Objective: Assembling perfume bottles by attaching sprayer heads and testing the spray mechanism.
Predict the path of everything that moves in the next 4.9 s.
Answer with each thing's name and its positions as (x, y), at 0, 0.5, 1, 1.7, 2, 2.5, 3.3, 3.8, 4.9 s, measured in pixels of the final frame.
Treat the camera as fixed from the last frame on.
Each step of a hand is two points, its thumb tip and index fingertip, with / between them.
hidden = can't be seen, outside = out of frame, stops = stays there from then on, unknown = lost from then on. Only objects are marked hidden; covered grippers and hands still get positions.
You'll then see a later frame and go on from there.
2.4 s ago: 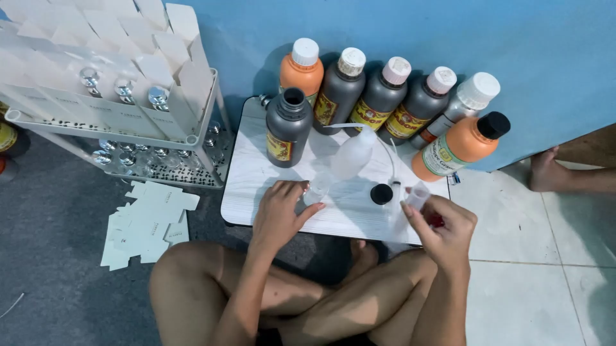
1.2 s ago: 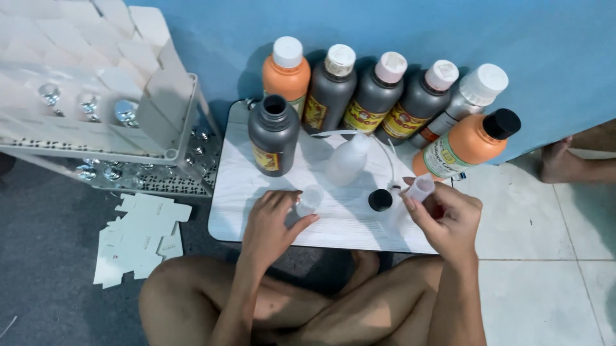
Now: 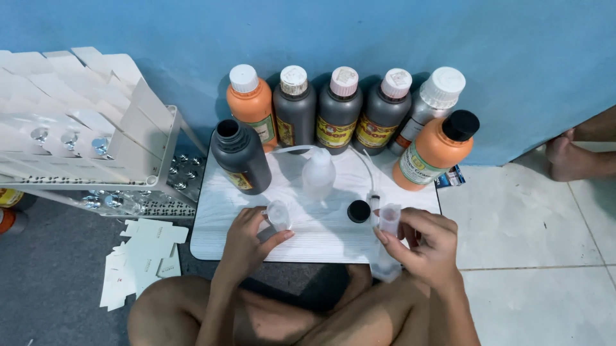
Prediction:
clear plastic measuring cylinder: (388, 240) (367, 256) (369, 226) (354, 234) (359, 246) (358, 227) (377, 238) (368, 244) (370, 217)
right hand: (380, 234)/(390, 222) (374, 242)/(369, 225) (375, 227)/(377, 210) (363, 226)/(365, 223) (373, 227)/(369, 224) (368, 222)/(369, 212) (380, 218)/(385, 209) (379, 220)/(379, 208) (379, 216)/(381, 204)

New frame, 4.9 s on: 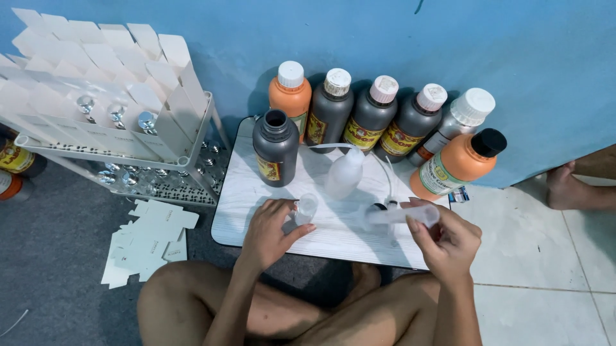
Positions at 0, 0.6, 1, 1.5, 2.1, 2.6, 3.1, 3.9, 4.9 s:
clear plastic measuring cylinder: (400, 215) (403, 216) (397, 229) (404, 219) (405, 216) (409, 241) (397, 225) (405, 220) (400, 225)

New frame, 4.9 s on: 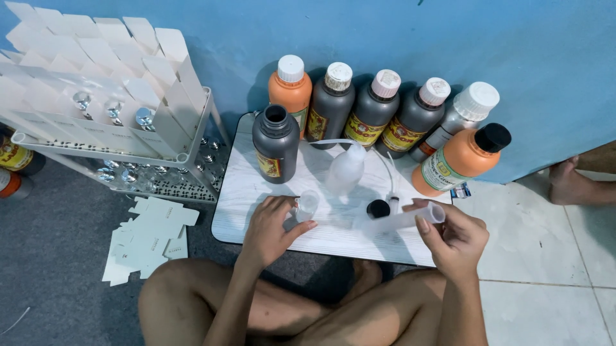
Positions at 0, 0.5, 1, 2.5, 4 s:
clear plastic measuring cylinder: (399, 221) (408, 239) (394, 215) (355, 214) (357, 216)
left hand: (315, 224)/(299, 211) (315, 224)/(299, 211) (313, 223)/(300, 208) (317, 219)/(308, 198) (313, 214)/(308, 201)
right hand: (419, 215)/(417, 205) (412, 215)/(413, 208) (405, 220)/(391, 185) (334, 209)/(332, 200) (334, 210)/(330, 204)

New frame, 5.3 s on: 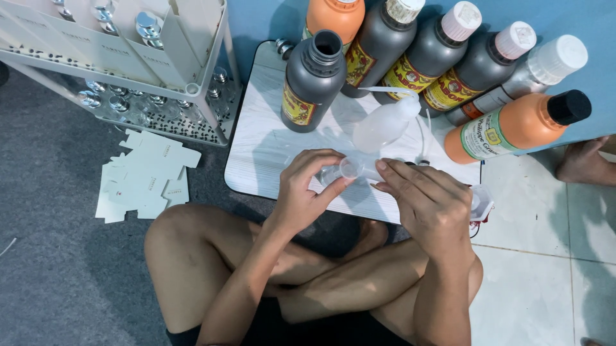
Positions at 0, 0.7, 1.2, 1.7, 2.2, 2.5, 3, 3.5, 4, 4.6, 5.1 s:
clear plastic measuring cylinder: (412, 185) (409, 187) (390, 173) (405, 176) (415, 181) (395, 182) stops
small clear glass perfume bottle: (331, 175) (329, 175) (339, 179) (339, 179) (339, 179) (339, 179) (339, 179) (335, 180) (334, 180) (322, 183) (319, 181)
left hand: (349, 176)/(346, 160) (351, 173)/(346, 160) (369, 159)/(359, 148) (437, 186)/(422, 168) (451, 201)/(449, 160) (419, 192)/(413, 160) (341, 200)/(309, 156) (351, 196)/(328, 155) (346, 193)/(330, 165) (334, 192)/(317, 171) (331, 196)/(315, 169)
right hand: (380, 174)/(377, 167) (376, 175)/(376, 163) (390, 185)/(396, 163) (405, 189)/(425, 165) (416, 185)/(429, 164) (406, 190)/(421, 167) (472, 172)/(480, 157) (444, 183)/(445, 169) (425, 175)/(430, 165) (434, 165)/(441, 163) (435, 167)/(442, 160)

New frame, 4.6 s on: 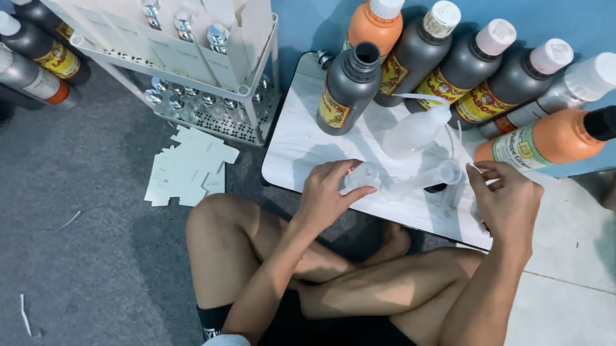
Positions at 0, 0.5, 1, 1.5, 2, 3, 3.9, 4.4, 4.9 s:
small clear glass perfume bottle: (361, 178) (357, 176) (351, 172) (348, 172) (344, 170) stops
silver sprayer head with dip tube: (324, 59) (324, 59) (324, 59) (324, 59) (324, 59) (324, 59) (324, 59) (324, 59) (328, 107)
left hand: (372, 188)/(356, 167) (367, 192)/(354, 165) (365, 187)/(354, 161) (363, 187)/(353, 160) (358, 189)/(348, 156) (211, 201)/(194, 185) (204, 236)/(206, 235) (284, 129)/(288, 121) (319, 73)/(318, 66)
right hand: (474, 170)/(482, 169) (475, 173)/(483, 167) (544, 193)/(555, 184) (486, 219)/(504, 212) (435, 206)/(460, 172) (581, 172)/(582, 167) (334, 249)/(335, 240) (338, 238)/(345, 233) (332, 241)/(334, 227)

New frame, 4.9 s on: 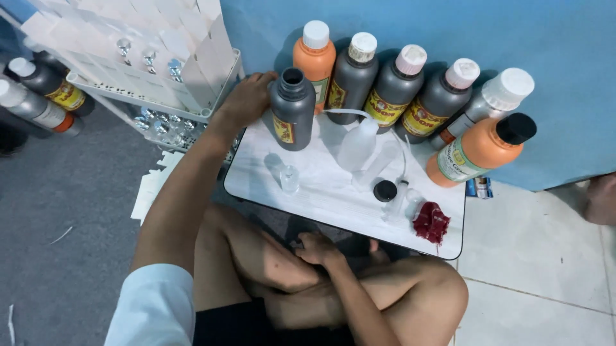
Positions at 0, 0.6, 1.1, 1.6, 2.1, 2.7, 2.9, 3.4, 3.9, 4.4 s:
silver sprayer head with dip tube: (260, 130) (249, 194) (344, 214) (351, 162) (326, 146) (290, 173) (287, 172) stops
left hand: (271, 99)/(270, 94) (241, 202)/(246, 212) (328, 229)/(318, 203) (302, 189)/(282, 168) (302, 189)/(284, 169) (302, 190)/(286, 170) stops
right hand: (294, 251)/(300, 239) (278, 249)/(271, 245) (349, 217)/(345, 202) (342, 156)/(355, 164) (311, 146)/(329, 148) (289, 180)/(283, 161) (288, 180)/(284, 163) (283, 183)/(297, 166) (287, 185)/(281, 152) (273, 179)/(289, 142)

